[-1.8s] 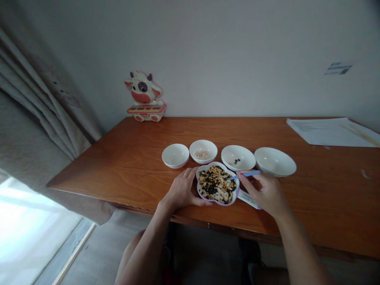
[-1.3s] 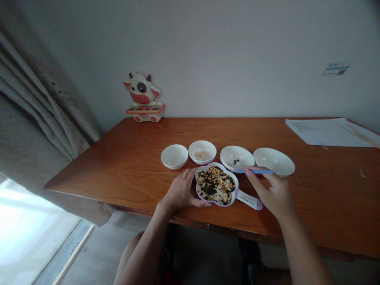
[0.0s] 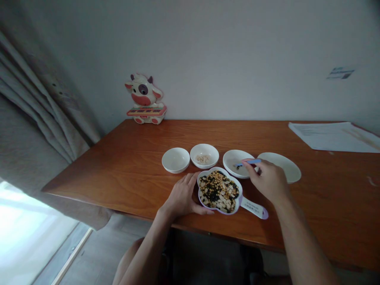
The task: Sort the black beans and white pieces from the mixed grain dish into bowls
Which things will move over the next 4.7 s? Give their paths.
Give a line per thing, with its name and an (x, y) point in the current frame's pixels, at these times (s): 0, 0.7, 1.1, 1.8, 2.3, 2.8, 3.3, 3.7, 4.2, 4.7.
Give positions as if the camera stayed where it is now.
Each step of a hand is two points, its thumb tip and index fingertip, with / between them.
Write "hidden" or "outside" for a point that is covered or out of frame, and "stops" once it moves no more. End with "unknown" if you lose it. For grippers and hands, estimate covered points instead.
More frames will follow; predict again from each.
blue tweezers: (248, 162) (222, 156) (237, 161) (247, 186) (252, 184) (249, 185) (251, 183) (245, 183) stops
right hand: (245, 162)/(244, 163) (220, 157)/(218, 155) (232, 163)/(231, 160) (242, 187)/(238, 186) (249, 186)/(244, 184) (246, 186)/(241, 185) (247, 185)/(243, 184) (243, 185)/(238, 182) stops

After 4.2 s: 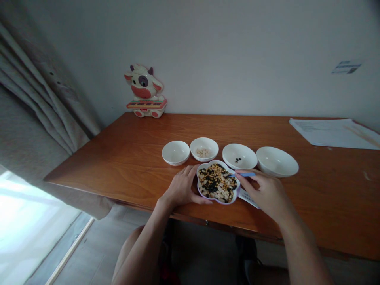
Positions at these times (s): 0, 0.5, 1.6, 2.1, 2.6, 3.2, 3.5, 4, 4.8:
blue tweezers: (242, 175) (242, 175) (257, 167) (248, 177) (243, 180) (245, 176) (245, 171) (232, 160) (227, 161)
right hand: (239, 177)/(235, 175) (240, 176)/(236, 175) (251, 169)/(247, 165) (243, 179)/(238, 175) (239, 181)/(234, 177) (240, 177)/(235, 174) (240, 171)/(235, 168) (229, 160)/(225, 157) (224, 161)/(221, 157)

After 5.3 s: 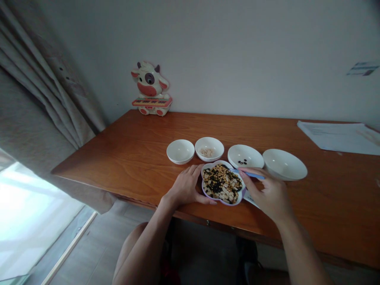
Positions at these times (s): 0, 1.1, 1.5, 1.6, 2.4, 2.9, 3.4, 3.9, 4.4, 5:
blue tweezers: (248, 173) (247, 180) (245, 178) (246, 178) (246, 180) (245, 179) (248, 174) (242, 165) (233, 161) (231, 168)
right hand: (243, 175)/(238, 170) (241, 181)/(237, 177) (241, 179)/(237, 176) (242, 179)/(237, 176) (242, 182)/(236, 177) (241, 180)/(235, 176) (244, 176)/(237, 172) (238, 165)/(232, 161) (228, 161)/(225, 157) (225, 169)/(221, 165)

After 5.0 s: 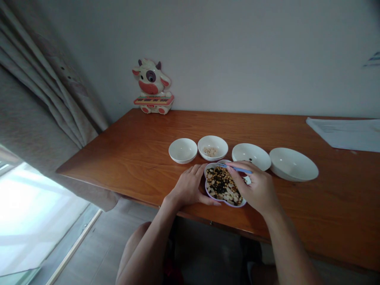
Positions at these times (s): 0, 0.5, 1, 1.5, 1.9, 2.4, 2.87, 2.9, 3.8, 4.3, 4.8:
blue tweezers: (236, 169) (227, 178) (226, 178) (226, 177) (222, 177) (224, 175) (227, 176) (227, 176) (226, 177) (225, 177) (235, 168)
right hand: (230, 169)/(226, 165) (223, 179)/(218, 177) (221, 179)/(216, 177) (221, 178)/(217, 175) (219, 179)/(214, 176) (220, 177)/(215, 173) (223, 177)/(219, 174) (223, 177)/(219, 174) (221, 177)/(217, 175) (221, 178)/(217, 175) (229, 169)/(224, 166)

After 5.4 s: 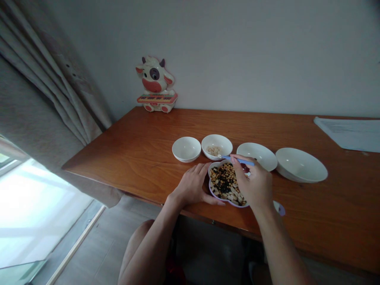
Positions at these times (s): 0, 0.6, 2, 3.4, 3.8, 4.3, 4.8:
blue tweezers: (238, 160) (252, 165) (235, 181) (245, 163) (242, 158) (243, 158) (257, 167)
right hand: (234, 160)/(231, 156) (245, 164)/(242, 160) (230, 182)/(226, 180) (241, 164)/(237, 159) (238, 158)/(234, 154) (238, 158)/(235, 153) (250, 167)/(245, 163)

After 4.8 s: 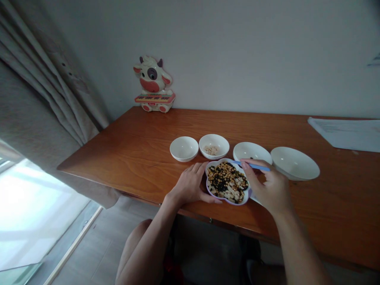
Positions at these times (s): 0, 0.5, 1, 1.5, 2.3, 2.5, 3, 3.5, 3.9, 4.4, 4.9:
blue tweezers: (252, 165) (260, 171) (254, 174) (252, 174) (268, 167) (278, 166) (275, 169) (259, 178) (255, 180) (256, 179) (273, 172)
right hand: (245, 165)/(241, 161) (254, 172)/(250, 168) (249, 177)/(245, 172) (248, 176)/(243, 172) (263, 169)/(259, 164) (271, 166)/(268, 161) (270, 169)/(266, 164) (253, 179)/(249, 175) (251, 182)/(246, 177) (252, 180)/(245, 176) (265, 173)/(260, 168)

